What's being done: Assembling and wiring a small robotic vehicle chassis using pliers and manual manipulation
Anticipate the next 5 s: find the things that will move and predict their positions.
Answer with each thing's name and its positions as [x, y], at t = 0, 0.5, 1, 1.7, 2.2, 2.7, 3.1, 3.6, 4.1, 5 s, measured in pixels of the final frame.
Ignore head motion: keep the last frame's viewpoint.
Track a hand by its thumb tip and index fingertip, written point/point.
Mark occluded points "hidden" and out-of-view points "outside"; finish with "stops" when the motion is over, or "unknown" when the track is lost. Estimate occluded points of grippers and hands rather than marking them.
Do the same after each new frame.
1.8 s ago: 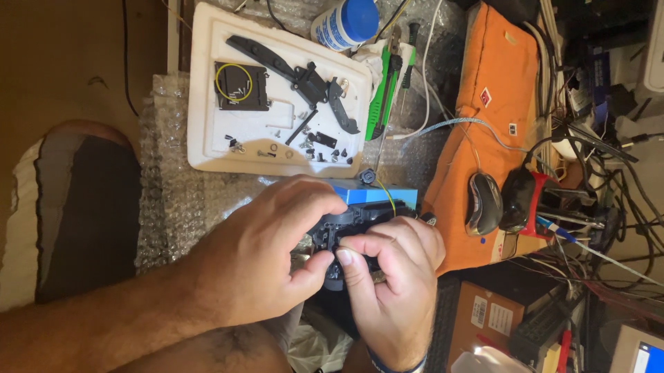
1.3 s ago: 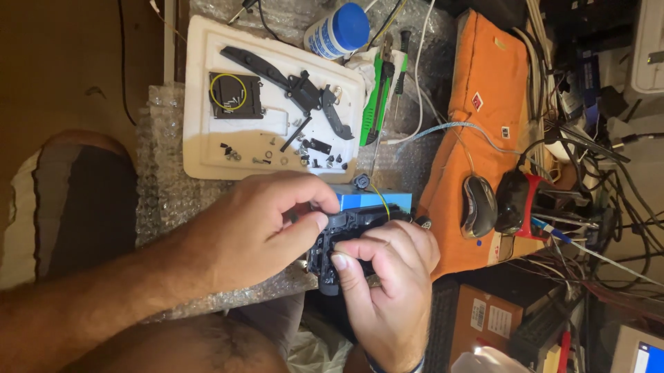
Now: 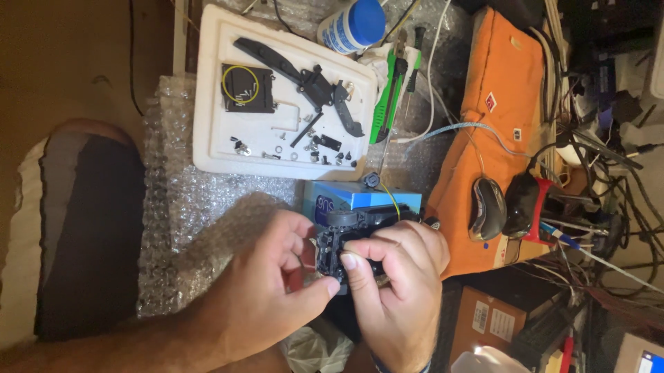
black wheeled robot car chassis: [359, 234] [364, 230] [364, 228] [369, 224] [368, 223] [369, 223] [369, 226] [374, 230] [402, 232] [396, 237]
short thin metal wire pin: hidden hidden hidden hidden hidden hidden [348, 245] [358, 247] [410, 279] [408, 301]
left hand: [331, 286]/[316, 239] [343, 275]/[331, 234] [340, 265]/[324, 244] [340, 265]/[321, 251] [334, 268]/[326, 249] [334, 265]/[325, 251] [337, 264]/[322, 258] [341, 275]/[312, 268] [339, 241]/[345, 211] [339, 235]/[338, 229]
right hand: [348, 251]/[351, 253] [350, 250]/[353, 251] [352, 249]/[352, 249] [353, 247]/[354, 249] [353, 245]/[356, 247] [355, 246]/[359, 244] [355, 245]/[357, 247] [370, 251]/[371, 245] [424, 295]/[421, 285] [420, 316]/[416, 307]

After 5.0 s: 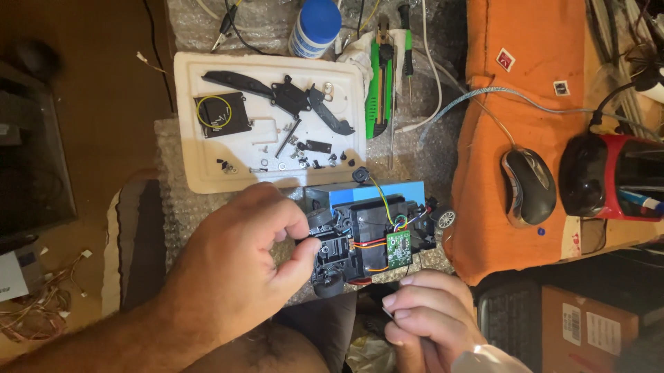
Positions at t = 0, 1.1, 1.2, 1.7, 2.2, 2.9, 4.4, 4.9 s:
left hand: [305, 245]/[293, 239] [304, 257]/[308, 224] [303, 262]/[309, 226] [294, 266]/[312, 225] [297, 264]/[318, 225] [303, 270]/[321, 224] [314, 272]/[325, 216] [312, 274]/[324, 216]
right hand: [398, 330]/[401, 319] [368, 309]/[353, 297] [370, 300]/[349, 292] [363, 304]/[345, 293] [328, 287]/[339, 283] [320, 279]/[329, 279] [346, 323]/[363, 314] [325, 320]/[359, 300]

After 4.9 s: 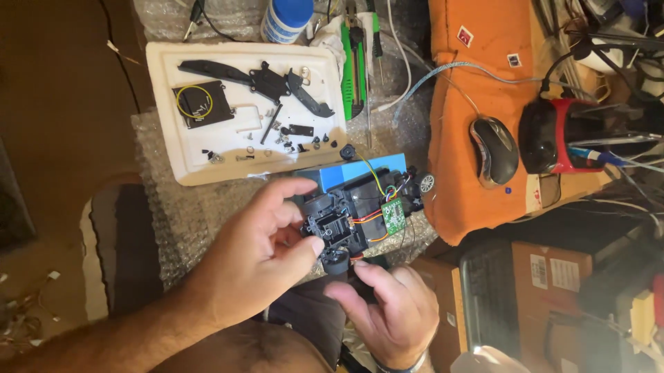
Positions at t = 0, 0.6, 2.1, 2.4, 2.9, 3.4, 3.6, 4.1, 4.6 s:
left hand: [315, 244]/[318, 191] [321, 230]/[342, 232] [255, 356]/[272, 328] [261, 358]/[253, 350] [224, 255]/[217, 264] [246, 235]/[243, 233] [275, 248]/[271, 203] [300, 258]/[300, 198] [300, 254]/[301, 195]
right hand: [328, 289]/[358, 266] [374, 262]/[404, 262] [295, 329]/[298, 290] [259, 359]/[269, 278] [276, 367]/[286, 313] [341, 295]/[363, 287] [333, 285]/[349, 273] [293, 285]/[317, 242] [299, 296]/[329, 245]

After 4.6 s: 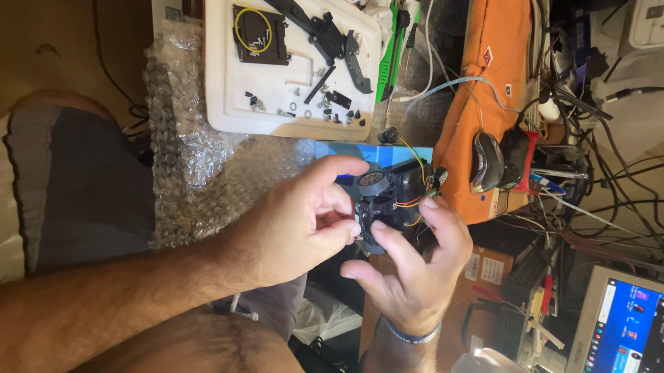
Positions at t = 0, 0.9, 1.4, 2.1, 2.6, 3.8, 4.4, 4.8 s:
small black plastic link bar: hidden hidden hidden hidden hidden [446, 247] [270, 229] [300, 237]
left hand: [350, 230]/[365, 171] [357, 227]/[378, 171] [362, 217]/[381, 172] [356, 219]/[383, 176] [356, 218]/[383, 177] [358, 222]/[381, 172] [278, 223]/[295, 199] [293, 237]/[309, 224]
right hand: [345, 272]/[382, 225] [347, 268]/[383, 223] [405, 233]/[403, 228] [381, 223]/[389, 226] [379, 221]/[387, 227] [439, 261]/[435, 269] [278, 238]/[288, 246] [291, 264]/[297, 257]

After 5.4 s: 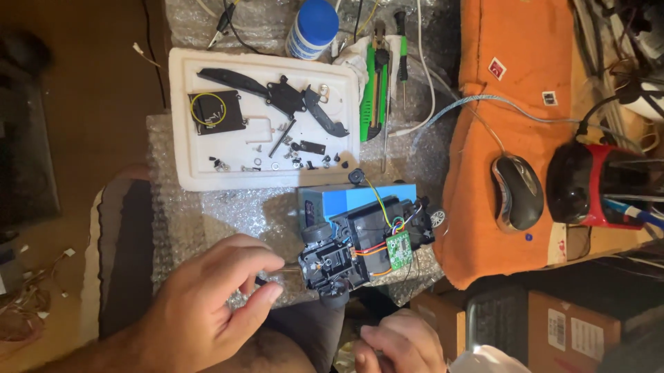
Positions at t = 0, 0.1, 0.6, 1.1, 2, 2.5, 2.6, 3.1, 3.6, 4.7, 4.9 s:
small black plastic link bar: [260, 282] [260, 280] [247, 277] [247, 277] [247, 277] [247, 277] [247, 277] [247, 277] [247, 277] hidden hidden
short thin metal wire pin: [236, 242] [236, 242] [236, 242] [236, 242] [236, 242] hidden hidden hidden hidden [336, 274] [330, 273]
left hand: [274, 284]/[278, 268] [274, 284]/[277, 264] [198, 245]/[201, 230] [242, 265]/[243, 257] [222, 220]/[215, 220] [220, 259]/[218, 257] [218, 270]/[222, 260] [280, 329]/[283, 331] outside/[293, 342] [297, 287]/[300, 213] [291, 284]/[297, 213]
right hand: [360, 340]/[365, 329] [359, 340]/[365, 329] [373, 342]/[371, 316] [360, 342]/[365, 330] [354, 328]/[356, 319] [339, 339]/[342, 328] [337, 341]/[340, 330] [309, 353]/[310, 341] [294, 367]/[283, 357] [333, 281]/[330, 266] [326, 277]/[324, 264]

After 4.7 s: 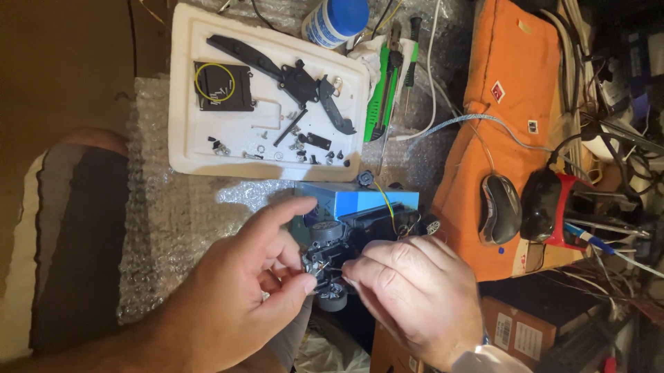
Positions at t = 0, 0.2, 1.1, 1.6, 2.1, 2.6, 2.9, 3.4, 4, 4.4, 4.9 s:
short thin metal wire pin: [335, 269] [329, 268] [329, 262] [324, 262] [323, 261] [323, 257] [322, 256] [323, 255] [325, 256] stops
right hand: [351, 279]/[349, 263] [344, 274]/[343, 261] [339, 268]/[339, 257] [332, 269]/[337, 262] [332, 269]/[335, 258] [332, 271]/[336, 258] [331, 264]/[340, 257] stops

